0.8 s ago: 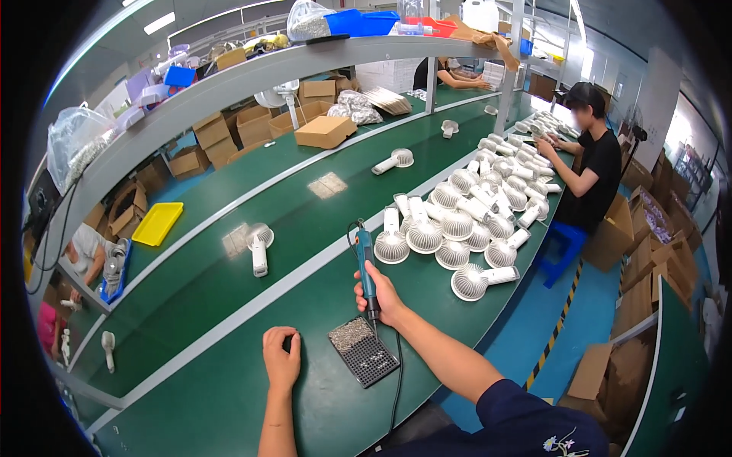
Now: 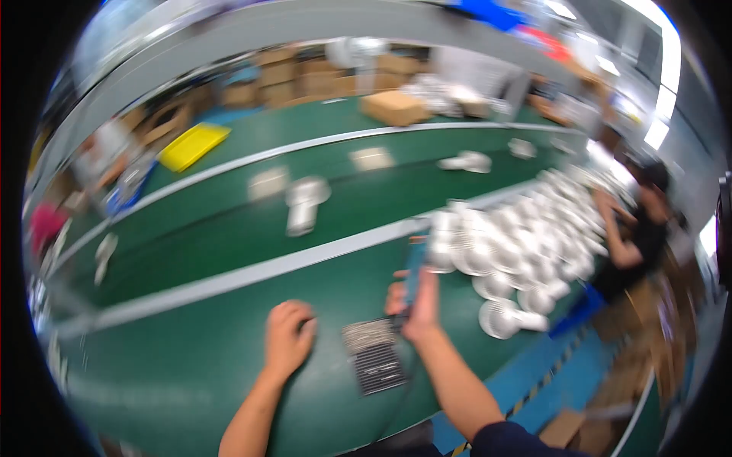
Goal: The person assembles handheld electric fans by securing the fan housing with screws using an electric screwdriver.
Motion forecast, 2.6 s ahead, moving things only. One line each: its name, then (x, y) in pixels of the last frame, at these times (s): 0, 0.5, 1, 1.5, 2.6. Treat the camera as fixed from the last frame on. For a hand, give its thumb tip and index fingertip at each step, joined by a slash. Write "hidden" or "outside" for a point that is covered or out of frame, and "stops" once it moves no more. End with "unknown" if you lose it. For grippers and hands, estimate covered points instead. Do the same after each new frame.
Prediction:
teal electric screwdriver: (413, 278) (447, 266) (480, 268) (477, 268) (463, 267)
white handheld fan: (105, 254) (105, 254) (105, 254) (113, 245) (243, 319)
left hand: (316, 320)/(314, 316) (322, 311)/(321, 302) (122, 277)/(114, 267) (121, 280)/(116, 273) (299, 352)/(282, 342)
right hand: (431, 265)/(404, 273) (461, 260)/(437, 265) (492, 268)/(469, 269) (491, 270)/(464, 271) (481, 263)/(445, 260)

